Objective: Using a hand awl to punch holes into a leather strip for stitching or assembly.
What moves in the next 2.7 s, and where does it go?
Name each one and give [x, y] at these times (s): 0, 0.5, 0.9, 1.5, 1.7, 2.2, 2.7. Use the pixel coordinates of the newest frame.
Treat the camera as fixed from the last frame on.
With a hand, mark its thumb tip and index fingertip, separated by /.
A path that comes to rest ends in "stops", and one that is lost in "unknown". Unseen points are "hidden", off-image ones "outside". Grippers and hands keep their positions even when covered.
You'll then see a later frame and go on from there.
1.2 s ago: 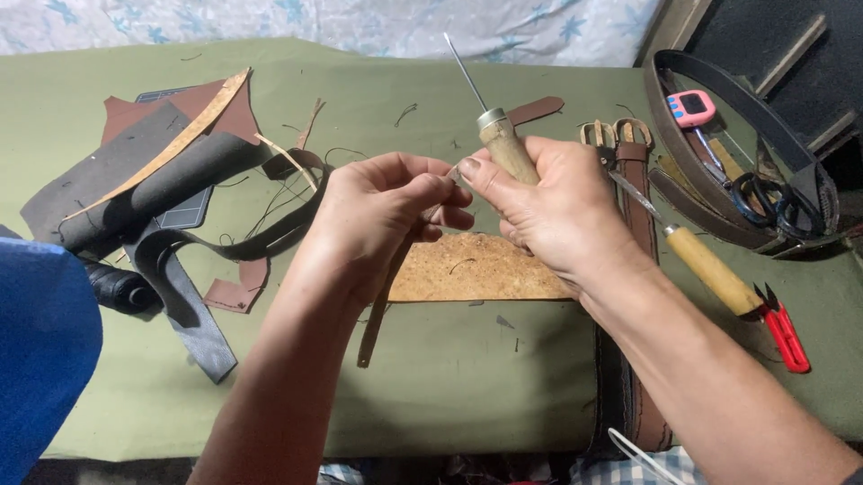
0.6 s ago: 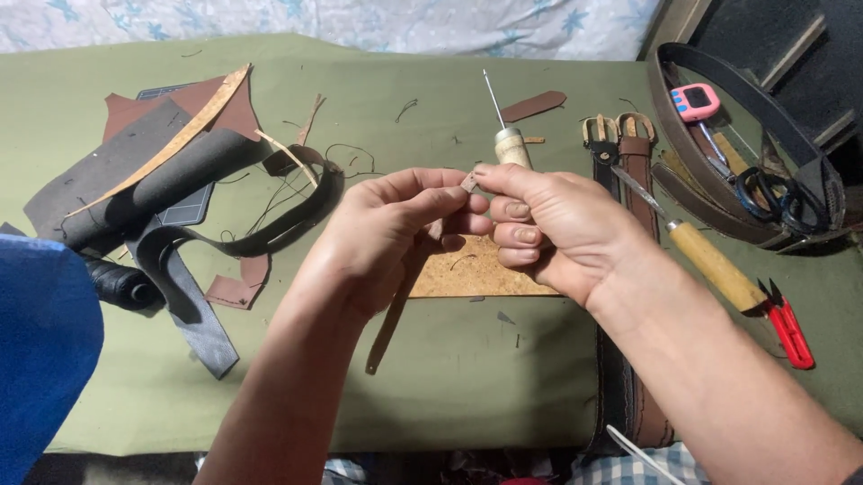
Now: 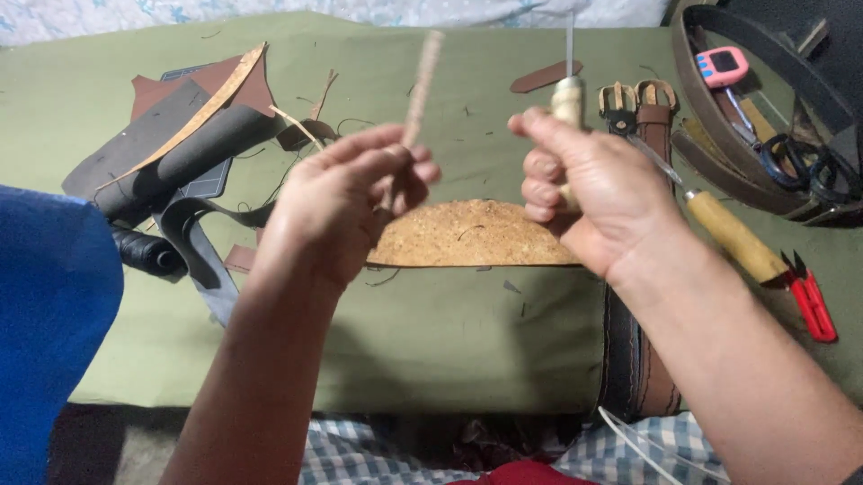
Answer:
thin brown leather strip: [411, 131] [379, 105] [386, 126] [395, 139] [400, 137] [402, 148] [405, 137]
awl with pale wooden handle: [568, 105] [483, 165] [516, 150] [535, 141] [542, 137] [545, 138] [553, 179]
left hand: [400, 157]/[411, 142] [398, 139]/[381, 120] [415, 156]/[377, 134] [401, 148]/[403, 135] [407, 145]/[405, 138] [414, 154]/[410, 149] [426, 151]/[419, 136]
right hand: [525, 115]/[515, 130] [442, 180]/[427, 191] [472, 176]/[468, 194] [489, 158]/[482, 177] [495, 158]/[487, 170] [496, 161]/[493, 172] [552, 198]/[555, 185]

